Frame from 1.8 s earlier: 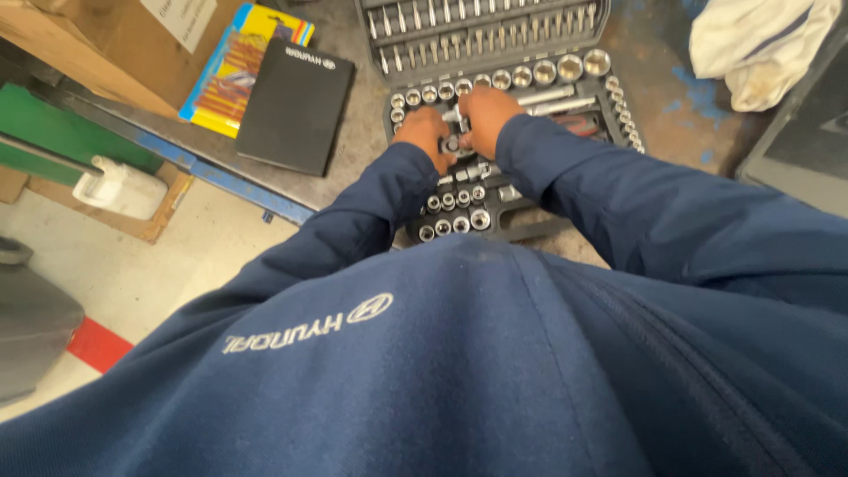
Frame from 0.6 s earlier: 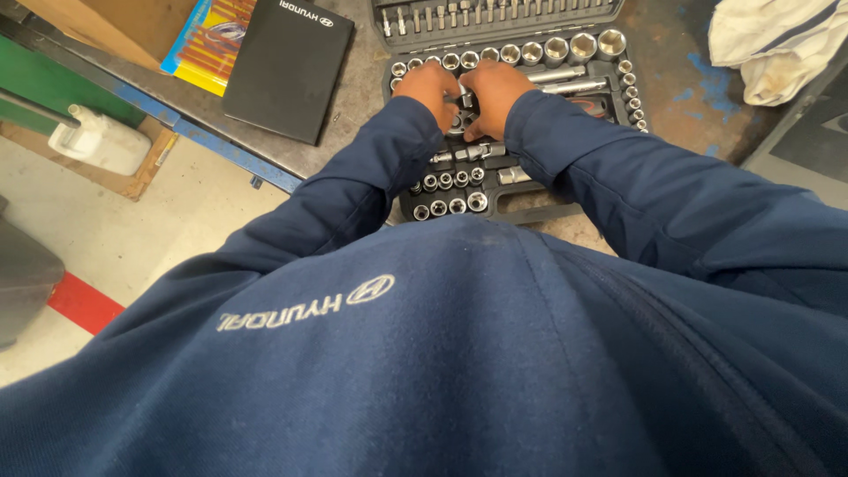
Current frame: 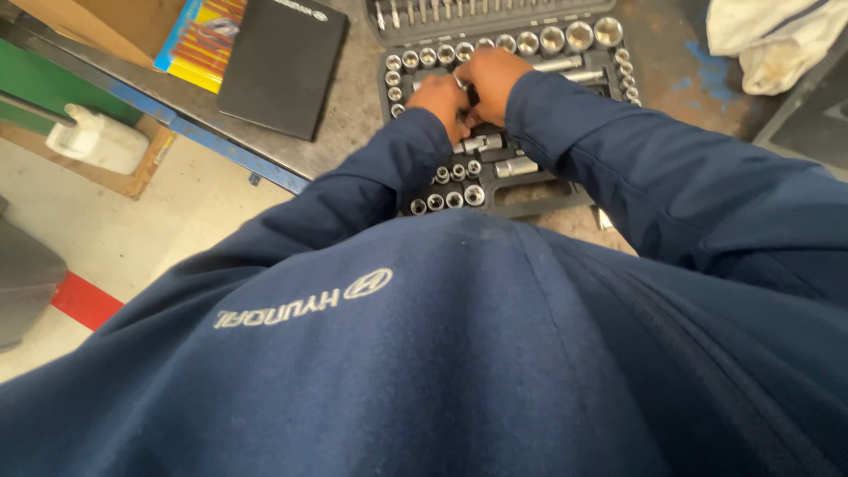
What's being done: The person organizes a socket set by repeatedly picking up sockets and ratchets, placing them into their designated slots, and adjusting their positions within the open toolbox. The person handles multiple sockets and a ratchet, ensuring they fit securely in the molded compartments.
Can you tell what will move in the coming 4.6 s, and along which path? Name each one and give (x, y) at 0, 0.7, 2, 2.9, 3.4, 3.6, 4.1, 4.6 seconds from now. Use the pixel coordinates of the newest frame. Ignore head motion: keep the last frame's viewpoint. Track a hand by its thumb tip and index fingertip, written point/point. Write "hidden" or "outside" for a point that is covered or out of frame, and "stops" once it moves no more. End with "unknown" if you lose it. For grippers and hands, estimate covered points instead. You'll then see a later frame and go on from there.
right hand: (474, 125)/(461, 82) (476, 119)/(461, 82) (485, 117)/(466, 83) (484, 121)/(471, 80) (481, 109)/(470, 86) (482, 108)/(466, 78) (480, 110)/(466, 75) (479, 119)/(464, 73)

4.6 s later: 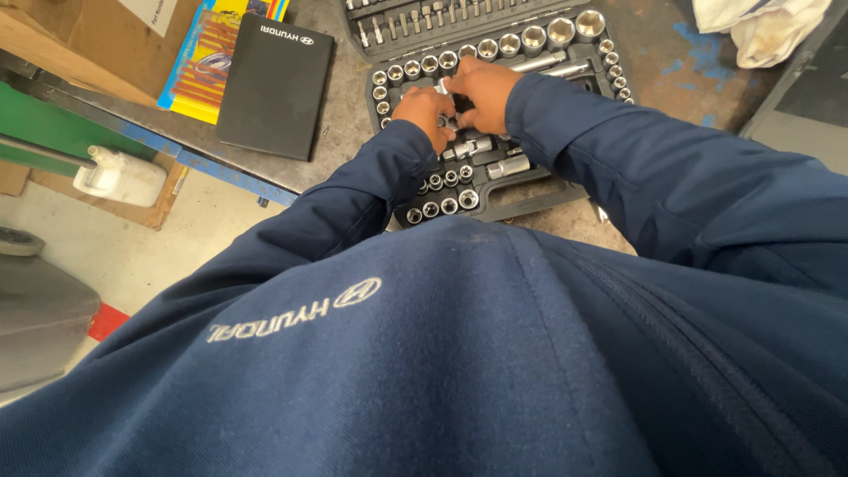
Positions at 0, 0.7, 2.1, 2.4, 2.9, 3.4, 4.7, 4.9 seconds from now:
chrome ratchet wrench: (452, 125) (456, 121) (453, 125) (454, 129) (447, 131) (446, 134) (437, 142) (439, 144)
left hand: (447, 138)/(451, 117) (448, 136)/(452, 116) (440, 134)/(451, 119) (442, 141)/(453, 127) (434, 146)/(440, 112) (431, 148)/(435, 119) (428, 154)/(431, 132) (425, 153)/(426, 130)
right hand: (463, 126)/(445, 82) (463, 106)/(448, 86) (464, 119)/(443, 94) (464, 121)/(443, 95) (461, 138)/(446, 99) (460, 132)/(443, 104) (454, 145)/(449, 112) (456, 145)/(450, 113)

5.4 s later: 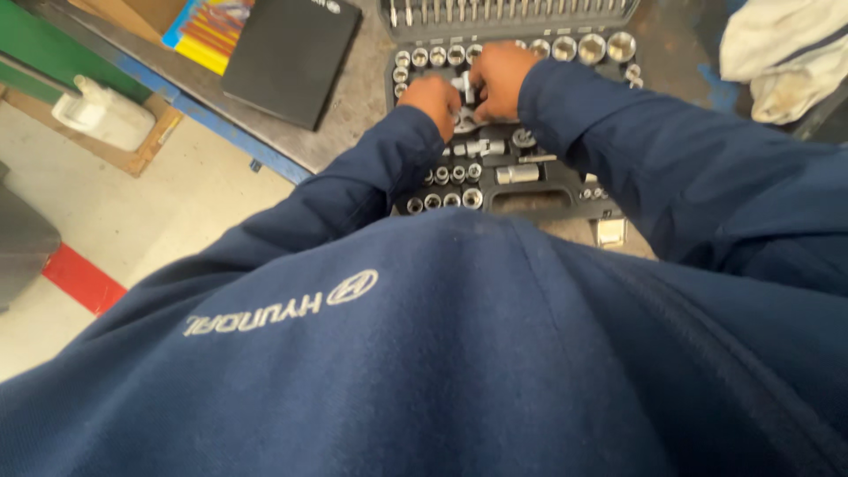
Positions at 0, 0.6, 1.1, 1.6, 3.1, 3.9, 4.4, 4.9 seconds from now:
chrome ratchet wrench: (468, 122) (470, 113) (476, 118) (475, 120) (481, 116) (480, 117) (481, 106) (481, 109)
left hand: (447, 115)/(455, 110) (454, 111)/(457, 109) (459, 115)/(464, 113) (460, 116)/(464, 114) (466, 127)/(467, 114) (463, 128)/(467, 117) (464, 118)/(470, 107) (465, 119)/(468, 113)

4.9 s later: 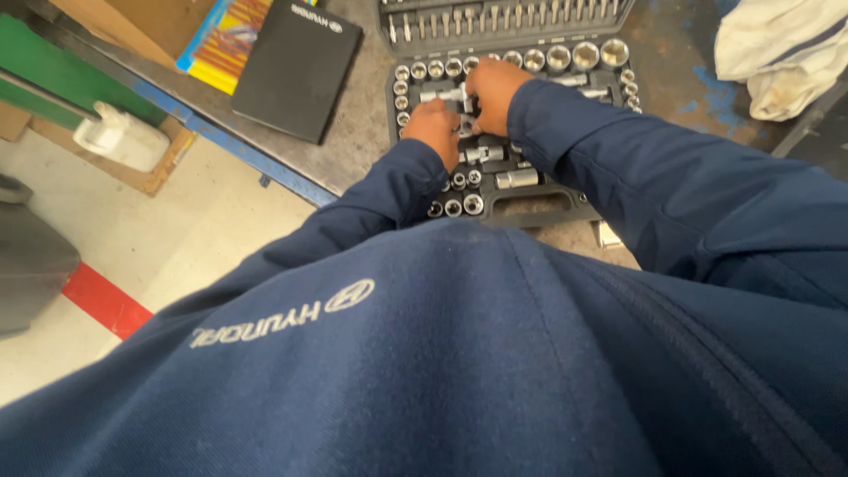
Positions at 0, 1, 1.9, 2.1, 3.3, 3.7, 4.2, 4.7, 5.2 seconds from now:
left hand: (452, 137)/(455, 131) (433, 107)/(440, 104) (417, 81)/(430, 60) (417, 87)/(429, 66) (418, 89)/(431, 65) (423, 86)/(422, 71) (443, 106)/(437, 87) (456, 128)/(441, 78) (444, 121)/(443, 101)

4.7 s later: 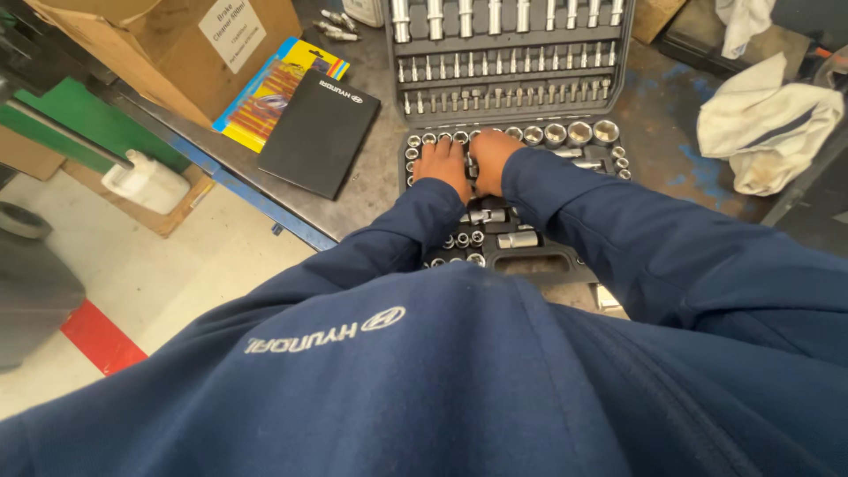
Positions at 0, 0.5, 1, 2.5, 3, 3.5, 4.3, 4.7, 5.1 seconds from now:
left hand: (469, 189)/(457, 147) (459, 183)/(459, 165) (456, 178)/(456, 159) (456, 153)/(465, 136) (461, 146)/(458, 132) (456, 150)/(465, 126) (457, 153)/(466, 128) stops

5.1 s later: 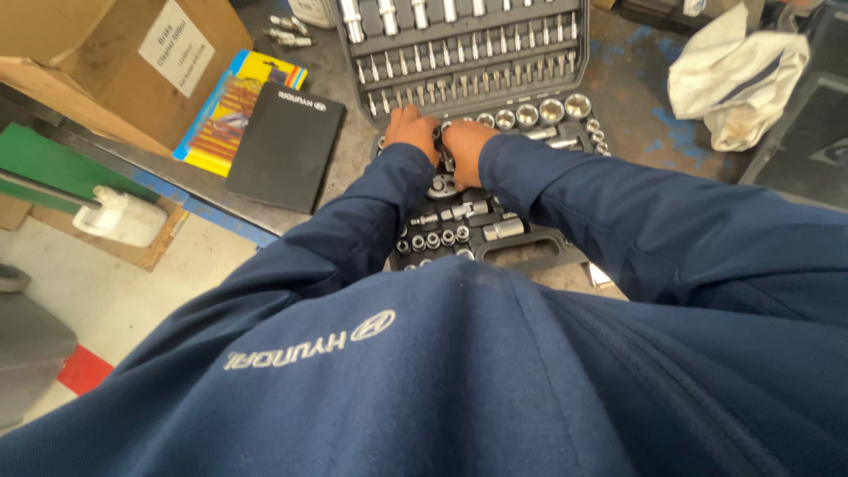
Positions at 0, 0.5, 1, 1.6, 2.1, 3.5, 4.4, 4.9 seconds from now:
left hand: (428, 151)/(437, 122) (427, 134)/(423, 116) (424, 143)/(434, 124) (422, 135)/(428, 125) (405, 142)/(411, 130) (421, 132)/(416, 132) (394, 144)/(397, 136) (383, 126)/(380, 123)

